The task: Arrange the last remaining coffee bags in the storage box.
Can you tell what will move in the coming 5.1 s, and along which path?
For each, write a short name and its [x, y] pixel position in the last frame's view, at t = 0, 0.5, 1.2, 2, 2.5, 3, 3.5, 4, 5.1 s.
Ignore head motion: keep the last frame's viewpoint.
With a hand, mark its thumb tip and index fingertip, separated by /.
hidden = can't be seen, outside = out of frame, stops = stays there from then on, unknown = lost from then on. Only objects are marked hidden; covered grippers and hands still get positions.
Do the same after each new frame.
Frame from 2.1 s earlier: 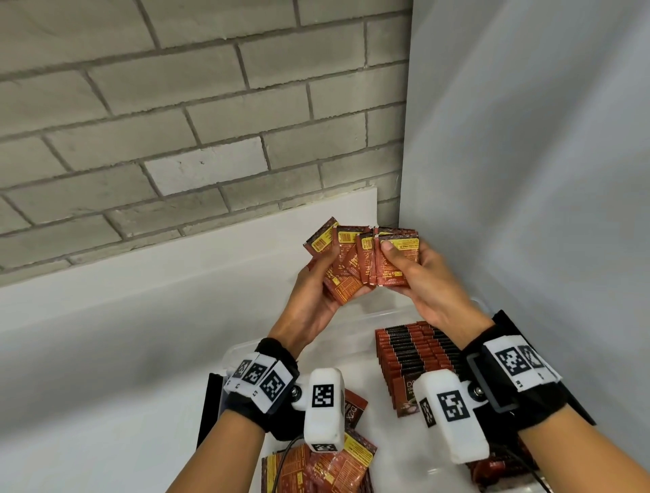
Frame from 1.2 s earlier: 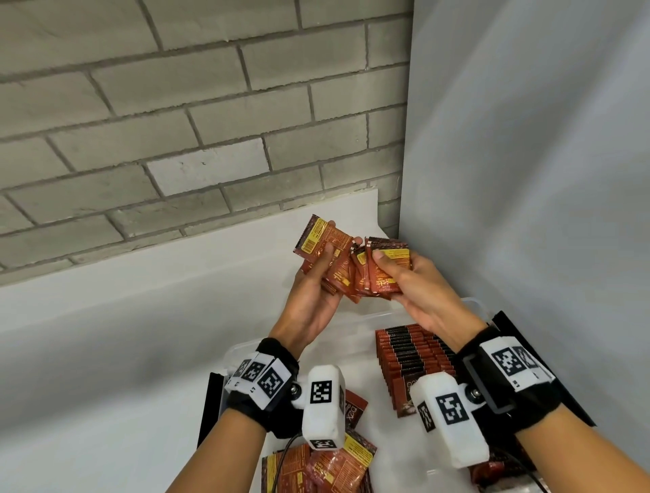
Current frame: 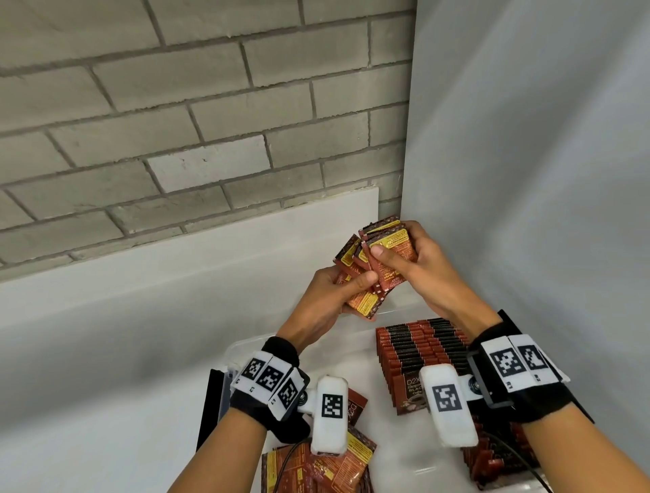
bunch of red coffee bags: [375, 264] [354, 263] [347, 288] [354, 280] [355, 282] [340, 273] [341, 275] [335, 276] [342, 272]
red coffee bag: hidden hidden hidden hidden hidden [353, 252] [357, 254] [354, 264] [417, 396]
left hand: [375, 273]/[376, 266] [372, 263]/[377, 246] [366, 275]/[371, 283] [335, 226]/[381, 264] [369, 256]/[381, 269] [352, 260]/[363, 253] [343, 244]/[349, 242] [353, 270]/[351, 237] [347, 262]/[351, 242]
right hand: [372, 247]/[380, 226] [365, 246]/[352, 236] [330, 337]/[337, 229] [330, 316]/[341, 245] [334, 312]/[338, 247] [357, 257]/[356, 245] [366, 260]/[358, 242] [374, 260]/[372, 253] [425, 388]/[423, 377]

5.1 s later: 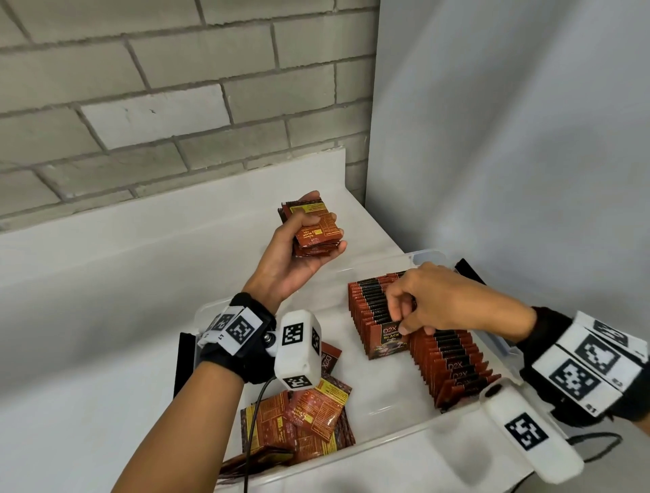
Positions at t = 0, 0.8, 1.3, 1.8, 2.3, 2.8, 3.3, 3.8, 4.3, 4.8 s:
bunch of red coffee bags: [314, 229] [330, 235] [334, 236] [326, 236] [326, 230] [327, 232] [329, 234] [329, 235] [337, 242] [345, 246]
red coffee bag: hidden [340, 233] [368, 198] [358, 227] [368, 254] [387, 336] [391, 341] stops
red coffee bag: hidden hidden hidden hidden hidden hidden hidden hidden [363, 249] [378, 234]
left hand: [318, 218]/[322, 198] [348, 239]/[346, 199] [339, 207]/[356, 212] [348, 238]/[351, 200] [341, 215]/[346, 198] [338, 212]/[344, 198] [340, 213]/[344, 199] [335, 224]/[343, 199] [373, 246]/[368, 204] [358, 221]/[369, 208]
right hand: [396, 333]/[393, 323] [373, 260]/[376, 250] [388, 218]/[390, 211] [386, 231]/[379, 219] [392, 256]/[387, 250] [395, 321]/[391, 316] [396, 330]/[393, 325] [399, 320]/[393, 317] [374, 259]/[378, 252] [392, 241]/[399, 230]

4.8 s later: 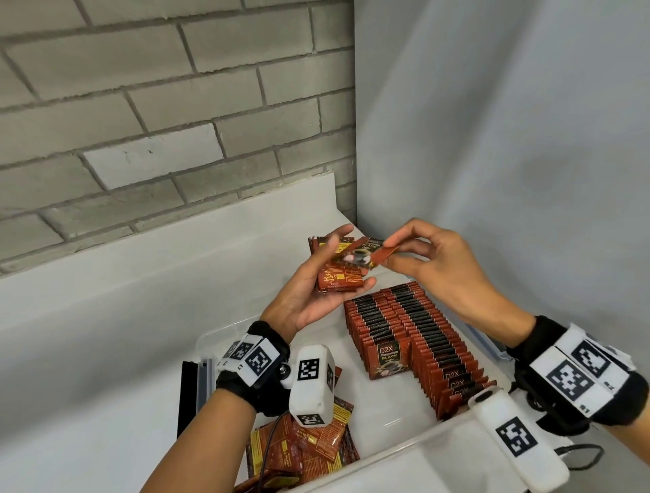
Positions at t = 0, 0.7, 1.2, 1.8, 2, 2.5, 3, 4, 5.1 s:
red coffee bag: [366, 253] [364, 262] [388, 354] [389, 359] [389, 361] [389, 364] [389, 362] [389, 362] hidden
red coffee bag: hidden hidden hidden hidden hidden hidden [355, 265] [354, 257] [388, 361]
left hand: [345, 242]/[358, 228] [359, 277]/[360, 229] [350, 253]/[354, 227] [350, 253]/[355, 228] [348, 254]/[353, 227] [347, 259]/[357, 231] [363, 264]/[361, 228] [360, 273]/[360, 227] [348, 245]/[354, 227]
right hand: [380, 259]/[386, 247] [384, 259]/[383, 250] [399, 344]/[402, 341] [396, 353]/[397, 347] [397, 353]/[398, 347] [394, 353]/[394, 334] [369, 288]/[373, 276] [383, 264]/[379, 251] [397, 347]/[394, 343]

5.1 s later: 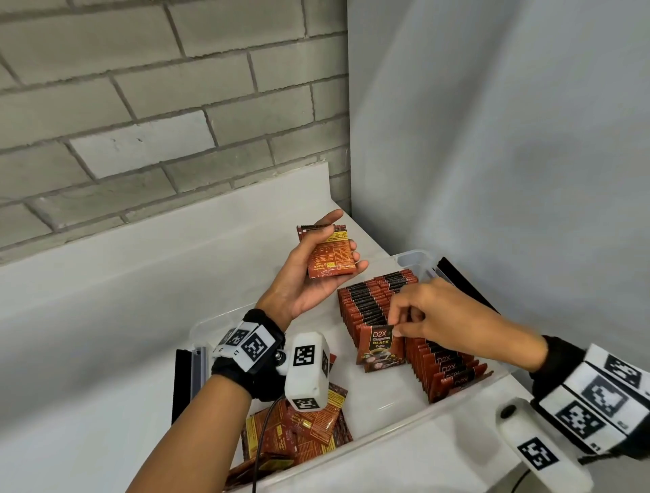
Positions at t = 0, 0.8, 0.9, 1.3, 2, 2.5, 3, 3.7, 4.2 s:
bunch of red coffee bags: [328, 251] [335, 250] [337, 251] [338, 254] [342, 260] [331, 254] stops
red coffee bag: hidden hidden hidden [350, 252] [363, 242] [364, 250] [370, 316] [387, 351] [389, 354]
left hand: [341, 232]/[347, 215] [344, 245]/[353, 229] [347, 247]/[358, 233] [352, 251]/[363, 238] [336, 228]/[362, 232] [368, 266]/[363, 227] [340, 231]/[351, 225] [344, 233]/[351, 226] [345, 249]/[352, 234]
right hand: [390, 332]/[387, 329] [389, 335]/[378, 332] [391, 337]/[378, 334] [379, 299]/[383, 286] [382, 248]/[392, 241] [384, 246]/[386, 236] [392, 312]/[390, 304] [396, 346]/[398, 341] [395, 348]/[391, 334]

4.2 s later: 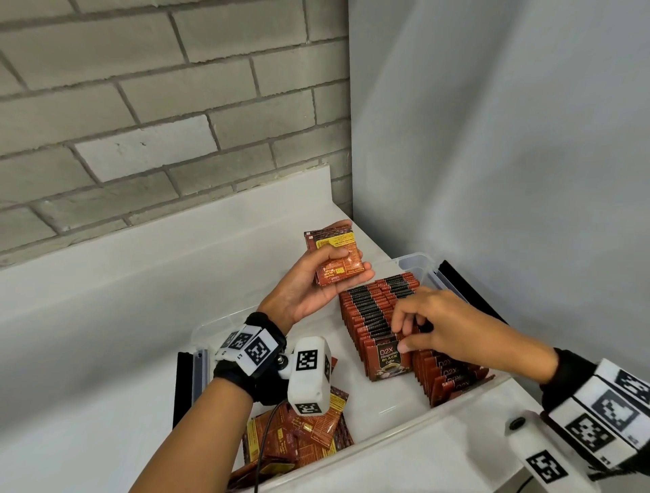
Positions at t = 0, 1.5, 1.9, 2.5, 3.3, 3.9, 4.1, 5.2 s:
bunch of red coffee bags: [335, 255] [334, 257] [332, 254] [336, 253] [346, 260] [365, 281] [366, 276] [343, 257]
red coffee bag: hidden [360, 247] [371, 259] [389, 359] stops
red coffee bag: hidden hidden hidden hidden [355, 261] [401, 263] [401, 265] [379, 326]
left hand: [347, 252]/[353, 237] [357, 261]/[365, 243] [356, 240]/[366, 234] [341, 232]/[359, 230] [362, 262]/[370, 252] [389, 258]/[400, 261] [373, 247]/[396, 262] [359, 235]/[368, 238]
right hand: [397, 351]/[392, 338] [380, 265]/[387, 247] [396, 269]/[389, 261] [397, 352]/[390, 344] [391, 332]/[392, 321] [416, 281]/[417, 274] [422, 279]/[425, 269] [405, 325]/[400, 315]

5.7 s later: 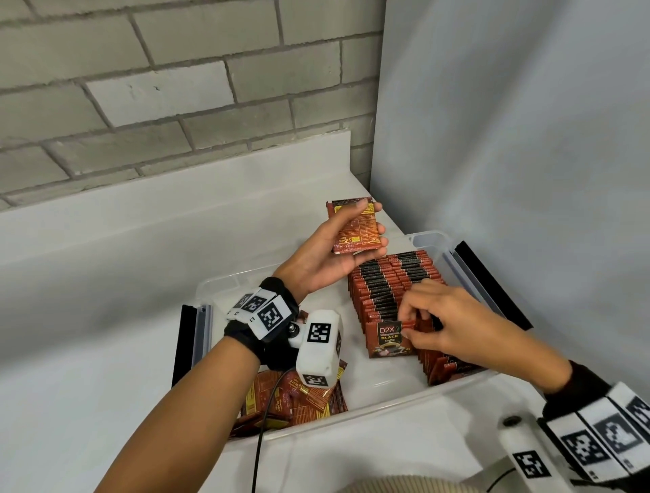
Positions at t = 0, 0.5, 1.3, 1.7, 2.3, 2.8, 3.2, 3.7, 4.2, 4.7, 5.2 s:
bunch of red coffee bags: [354, 226] [355, 226] [379, 246] [381, 249] [373, 233] [363, 230] [367, 230] [369, 231] [390, 249] [394, 274] [389, 267]
red coffee bag: hidden hidden [397, 247] [414, 230] [401, 248] [390, 321] [394, 345] stops
left hand: [361, 205]/[380, 210] [369, 227]/[379, 215] [404, 261]/[415, 239] [394, 213]/[414, 236] [399, 261]/[409, 238] [385, 227]/[387, 225] [386, 238]/[391, 229] [388, 240]/[395, 232] [417, 259]/[422, 248] [400, 263]/[416, 241] [383, 270]/[391, 230]
right hand: [401, 337]/[403, 330] [400, 338]/[401, 326] [405, 275]/[407, 263] [431, 247]/[439, 238] [424, 253]/[424, 247] [406, 322]/[402, 316] [401, 341]/[395, 332] [404, 349]/[404, 331] [408, 272]/[404, 259] [418, 268]/[410, 253] [414, 289]/[410, 273]

